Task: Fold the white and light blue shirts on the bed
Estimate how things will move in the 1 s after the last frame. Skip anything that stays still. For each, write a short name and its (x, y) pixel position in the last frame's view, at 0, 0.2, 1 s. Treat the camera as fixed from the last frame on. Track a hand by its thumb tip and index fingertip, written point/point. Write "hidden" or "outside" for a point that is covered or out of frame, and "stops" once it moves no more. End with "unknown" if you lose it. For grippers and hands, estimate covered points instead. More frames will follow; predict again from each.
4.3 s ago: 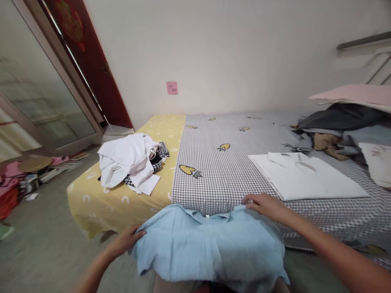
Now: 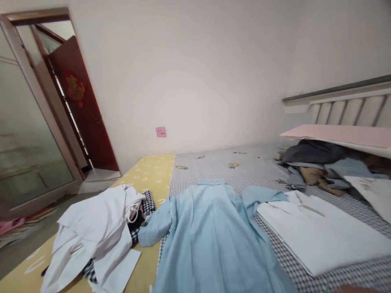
light blue shirt: (217, 240) (217, 240) (203, 226)

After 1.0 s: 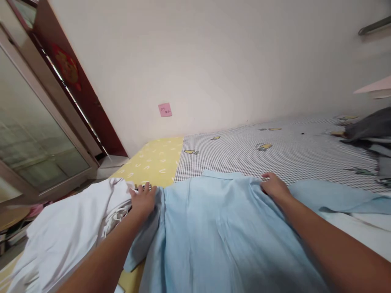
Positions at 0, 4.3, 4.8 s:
light blue shirt: (220, 240) hidden outside

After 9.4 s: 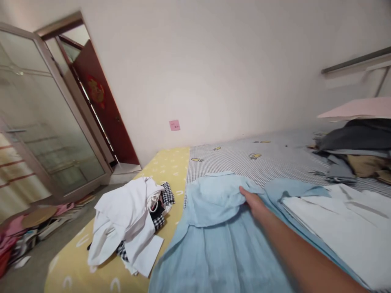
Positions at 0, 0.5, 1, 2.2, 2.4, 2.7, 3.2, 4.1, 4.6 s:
light blue shirt: (223, 236) (241, 230) (270, 277) (270, 270) (270, 270) (269, 274) (263, 282) outside outside
right hand: (239, 188)/(241, 190) (257, 160)/(254, 161) (282, 216)/(280, 215) outside outside outside outside outside outside

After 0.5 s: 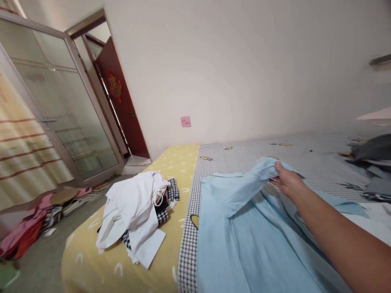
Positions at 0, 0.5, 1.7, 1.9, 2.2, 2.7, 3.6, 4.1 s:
light blue shirt: (247, 236) outside (279, 289) (279, 289) outside outside outside outside
right hand: (274, 164)/(270, 165) (300, 230)/(297, 228) outside outside outside outside outside outside

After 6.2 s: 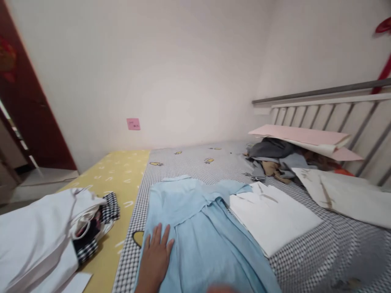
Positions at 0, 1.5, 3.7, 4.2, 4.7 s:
light blue shirt: (202, 236) (192, 232) (198, 221) (195, 244) (193, 257)
left hand: (169, 239)/(169, 225) (171, 241)/(169, 226) (166, 240)/(167, 226) (166, 242)/(168, 230) (175, 238)/(173, 212)
right hand: (213, 267)/(209, 265) (182, 211)/(177, 207) (224, 140)/(224, 141) (244, 273)/(236, 273) (291, 289)/outside

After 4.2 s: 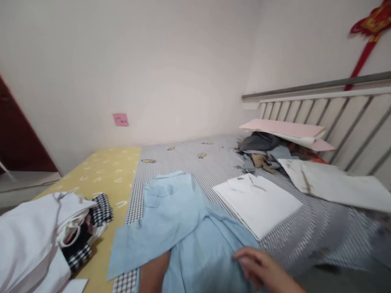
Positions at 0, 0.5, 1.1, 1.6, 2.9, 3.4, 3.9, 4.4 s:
light blue shirt: (192, 236) (191, 249) (178, 241) (182, 250) (174, 221) (174, 221) (174, 221) (172, 219)
left hand: (164, 239)/(165, 227) (173, 234)/(169, 209) (156, 166)/(164, 166) (155, 205)/(156, 204) unknown
right hand: (239, 257)/(232, 258) (278, 264)/(273, 269) unknown

